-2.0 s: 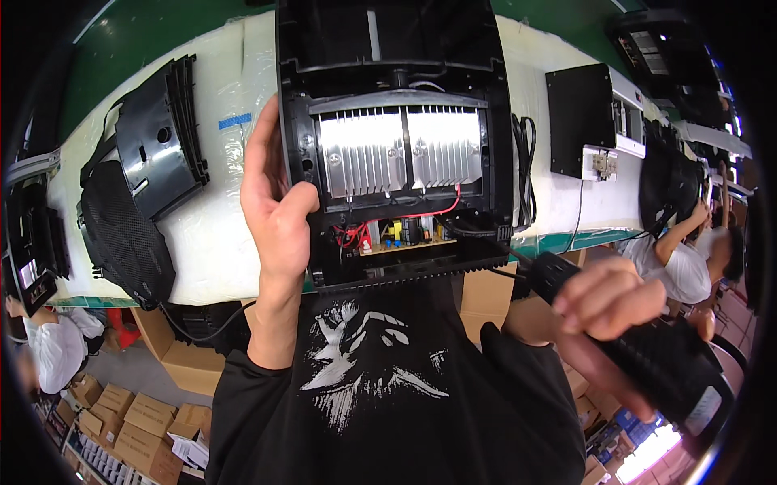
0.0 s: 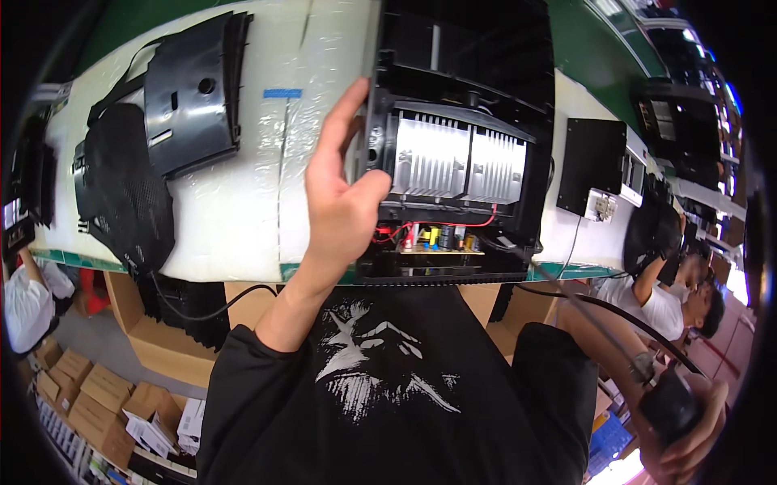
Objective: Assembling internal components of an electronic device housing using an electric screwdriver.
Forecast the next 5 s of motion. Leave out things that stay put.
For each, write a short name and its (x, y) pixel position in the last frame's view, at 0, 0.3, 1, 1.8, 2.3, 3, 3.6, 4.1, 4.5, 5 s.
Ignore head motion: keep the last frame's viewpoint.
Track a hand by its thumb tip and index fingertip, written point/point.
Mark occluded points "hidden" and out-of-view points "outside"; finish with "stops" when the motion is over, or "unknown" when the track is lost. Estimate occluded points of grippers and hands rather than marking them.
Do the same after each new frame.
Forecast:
black device housing with heat sinks: (459, 115) (469, 119) (464, 123) (457, 115) (453, 114) (484, 120) (473, 154) (486, 181) (516, 192) (497, 189)
black electric screwdriver: hidden (642, 435) (504, 398) (471, 394) (480, 387) (651, 383) (660, 342) (677, 303) (699, 216) (695, 358)
left hand: (373, 180)/(367, 85) (383, 176)/(381, 83) (397, 174)/(394, 91) (402, 174)/(397, 86) (399, 176)/(396, 85) (376, 172)/(389, 68) (409, 38)/(485, 44) (533, 87)/(550, 133) (541, 237)/(577, 228) (426, 272)/(463, 201)

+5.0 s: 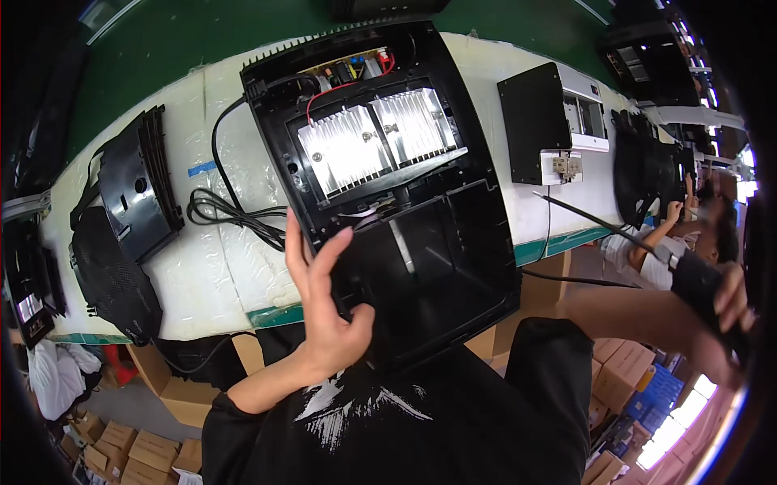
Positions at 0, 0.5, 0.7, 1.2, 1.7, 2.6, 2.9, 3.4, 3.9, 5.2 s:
black device housing with heat sinks: (388, 194) (368, 200) (370, 198) (360, 200) (359, 202) (363, 198) (367, 192) (367, 194) (365, 192) (358, 195)
black electric screwdriver: (714, 303) (692, 301) (684, 288) (618, 276) (591, 261) (590, 239) (616, 241) (677, 308) (682, 213) (703, 249)
left hand: (350, 297)/(342, 224) (309, 299)/(269, 205) (306, 296)/(265, 207) (301, 307)/(249, 224) (299, 311)/(243, 225) (300, 303)/(254, 216) (302, 294)/(260, 203) (302, 293)/(260, 199) (295, 292)/(255, 201) (314, 286)/(272, 192)

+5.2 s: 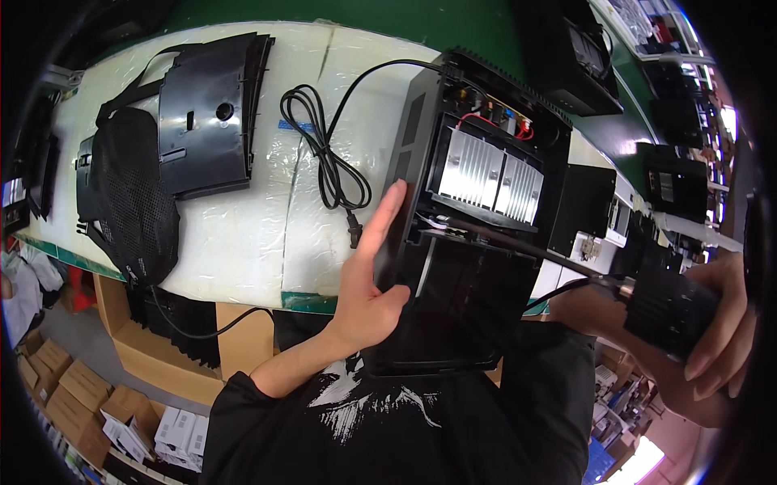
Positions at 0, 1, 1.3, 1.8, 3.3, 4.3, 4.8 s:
black device housing with heat sinks: (476, 224) (480, 214) (481, 210) (472, 208) (480, 205) (491, 180) (498, 188)
black electric screwdriver: (692, 321) (605, 290) (585, 286) (566, 298) (641, 375) (679, 254) (672, 323)

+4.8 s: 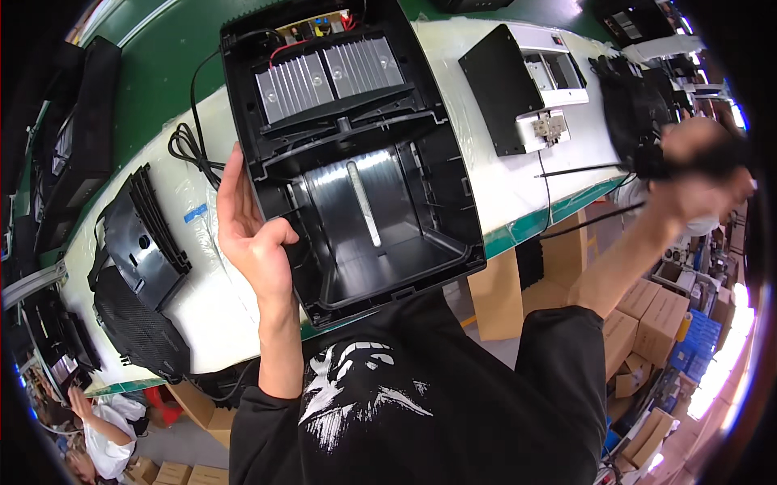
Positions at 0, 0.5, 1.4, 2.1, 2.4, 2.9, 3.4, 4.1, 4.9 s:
black device housing with heat sinks: (346, 152) (343, 150) (346, 153) (350, 155) (345, 153) (348, 147) (361, 149) (362, 149) (345, 153)
black electric screwdriver: (692, 160) (677, 197) (600, 308) (600, 307) (661, 323) (681, 207) (643, 64) (738, 302) (572, 413)
left hand: (285, 232)/(240, 151) (277, 232)/(234, 157) (278, 235)/(231, 157) (281, 231)/(237, 154) (284, 232)/(238, 152) (283, 236)/(239, 157) (307, 234)/(265, 163) (320, 216)/(289, 159) (323, 218)/(292, 158)

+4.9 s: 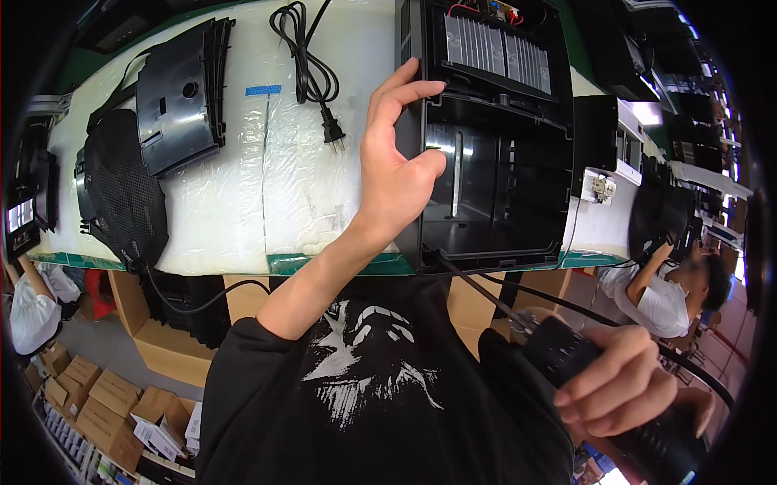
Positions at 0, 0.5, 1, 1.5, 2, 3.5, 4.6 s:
black device housing with heat sinks: (488, 115) (492, 118) (480, 114) (467, 106) (515, 106) (561, 87) outside
black electric screwdriver: (613, 400) (572, 372) (527, 356) (501, 364) (679, 374) (607, 205) (607, 205)
left hand: (426, 158)/(437, 89) (425, 150)/(439, 92) (427, 152)/(440, 92) (427, 156)/(442, 97) (428, 159)/(441, 97) (432, 63)/(423, 55) outside
right hand: (580, 426)/(604, 418) (532, 391)/(547, 391) (490, 400)/(502, 391) (560, 410)/(506, 368) (695, 417)/(723, 356) (614, 224)/(607, 176) (652, 483)/(648, 410)

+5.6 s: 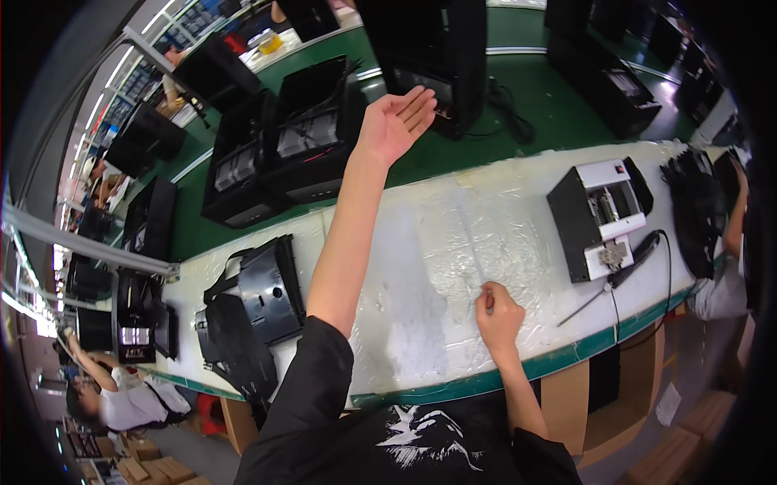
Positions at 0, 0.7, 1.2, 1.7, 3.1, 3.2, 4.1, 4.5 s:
black device housing with heat sinks: (313, 131) (322, 127) (335, 130) (347, 162) (373, 286) (373, 287) (398, 283) (394, 284)
bundled black power cord: hidden (347, 77) (358, 76) (369, 96) (381, 223) (424, 219) (601, 362) (641, 393)
left hand: (401, 96)/(420, 87) (332, 170)/(320, 156) (360, 160)/(345, 149) (386, 191)/(369, 178) (441, 383)/(436, 374) (441, 384)/(434, 362) (479, 386)/(488, 367) (472, 375)/(476, 355)
right hand: (487, 293)/(487, 288) (486, 293)/(486, 288) (486, 289)/(487, 285) (487, 291)/(489, 286) (400, 221)/(374, 214) (430, 213)/(400, 198) (592, 369)/(601, 349) (619, 358)/(634, 376)

